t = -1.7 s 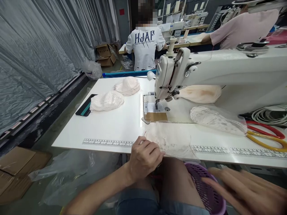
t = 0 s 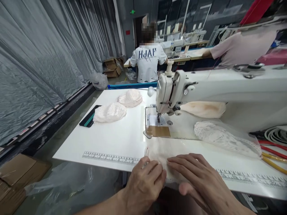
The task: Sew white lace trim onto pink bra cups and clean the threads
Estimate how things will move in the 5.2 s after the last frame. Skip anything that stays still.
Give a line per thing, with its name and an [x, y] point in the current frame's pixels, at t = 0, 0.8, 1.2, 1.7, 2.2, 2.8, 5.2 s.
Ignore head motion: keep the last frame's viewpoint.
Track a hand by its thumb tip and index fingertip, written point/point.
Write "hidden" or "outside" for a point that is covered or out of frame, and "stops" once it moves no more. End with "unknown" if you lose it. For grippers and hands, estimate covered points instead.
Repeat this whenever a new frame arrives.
pale pink bra cup with white lace: [167, 156] [160, 120] [160, 118] [161, 117] [161, 117] [157, 111] outside
left hand: [165, 175]/[167, 171] [164, 132]/[157, 127] [165, 128]/[160, 122] [155, 125]/[155, 128] [155, 126]/[155, 129] [147, 112]/[148, 116] [168, 214]/[162, 210]

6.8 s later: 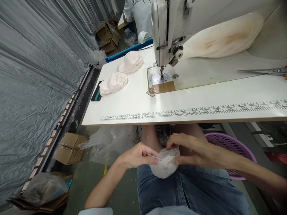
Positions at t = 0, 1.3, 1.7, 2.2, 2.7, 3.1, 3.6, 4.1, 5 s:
left hand: [160, 164]/[165, 160] [156, 167]/[154, 166] [157, 167]/[158, 165] [159, 166]/[158, 164] [168, 166]/[166, 164] [167, 172]/[166, 165] [165, 171]/[164, 166] [164, 171]/[162, 165] [164, 175]/[164, 163]
right hand: [174, 162]/[168, 151] [174, 169]/[176, 168] [172, 170]/[173, 170] [172, 170]/[174, 169] [171, 167]/[179, 168] [174, 168]/[181, 168] [175, 171]/[179, 172] [175, 170]/[178, 171] [174, 168]/[178, 172]

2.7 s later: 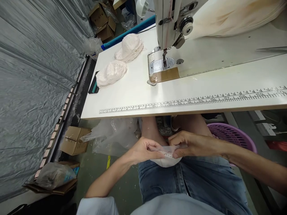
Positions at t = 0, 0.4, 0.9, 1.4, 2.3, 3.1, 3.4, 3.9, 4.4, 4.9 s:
pale pink bra cup with white lace: [165, 156] [168, 156] [169, 158] [168, 158] [170, 157] [169, 160] [170, 159] [170, 162] [160, 152] [118, 90]
pale pink bra cup with white lace: [167, 156] [171, 156] [171, 158] [170, 158] [171, 157] [170, 160] [171, 158] [172, 161] [163, 153] hidden
left hand: [169, 157]/[167, 155] [168, 163]/[167, 156] [166, 162]/[165, 157] [165, 162]/[163, 155] [165, 166]/[165, 154] [164, 161]/[164, 159] [170, 164]/[169, 159] [170, 166]/[167, 163] [163, 143]/[151, 150] [118, 70]/[112, 77]
right hand: [172, 158]/[180, 159] [175, 159]/[183, 158] [176, 161]/[180, 162] [177, 161]/[179, 161] [176, 159]/[179, 162] [173, 162]/[179, 163] [173, 163]/[180, 164] [178, 166]/[180, 167] [177, 141]/[180, 149] unknown

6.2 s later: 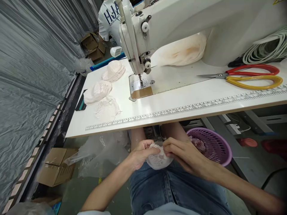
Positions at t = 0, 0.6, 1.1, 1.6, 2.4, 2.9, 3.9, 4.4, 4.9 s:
pale pink bra cup with white lace: [159, 156] [161, 149] [164, 149] [165, 153] [167, 165] [166, 166] [169, 171] [168, 162] [158, 143]
left hand: [164, 150]/[155, 152] [165, 150]/[156, 150] [169, 149]/[158, 150] [169, 152]/[159, 153] [172, 166]/[167, 167] [173, 169]/[167, 169] [178, 174]/[173, 173] [172, 159]/[169, 157] [157, 138]/[153, 140]
right hand: [171, 151]/[168, 157] [174, 151]/[176, 158] [196, 151]/[190, 148] [203, 146]/[201, 150] [175, 168]/[180, 170] [175, 170]/[176, 171] [181, 171]/[182, 177] [175, 154]/[168, 158] unknown

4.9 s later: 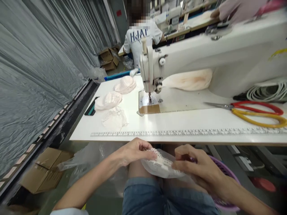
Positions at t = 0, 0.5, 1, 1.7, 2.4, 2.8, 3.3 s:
pale pink bra cup with white lace: [162, 165] [138, 117] [144, 116] [144, 104] [140, 100] [139, 99] [142, 99]
left hand: [162, 159]/[157, 160] [147, 104]/[145, 104] [144, 107]/[148, 111] [143, 103]/[150, 100] [148, 108]/[150, 109] [148, 107]/[151, 108] [146, 91]/[148, 93]

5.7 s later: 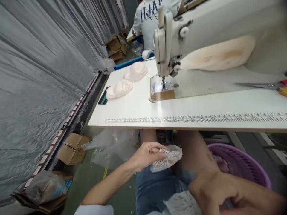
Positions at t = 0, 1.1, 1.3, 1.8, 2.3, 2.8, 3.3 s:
pale pink bra cup with white lace: [166, 158] [169, 166] [170, 174] [165, 174] [166, 173] [165, 175] [163, 172]
pale pink bra cup with white lace: [182, 204] [171, 169] [172, 177] [167, 175] [167, 174] [167, 176] [165, 174]
left hand: [171, 156]/[168, 153] [164, 162]/[162, 165] [163, 166]/[164, 168] [160, 171]/[162, 170] [169, 180]/[163, 177] [162, 179]/[161, 178] [162, 179]/[155, 176]

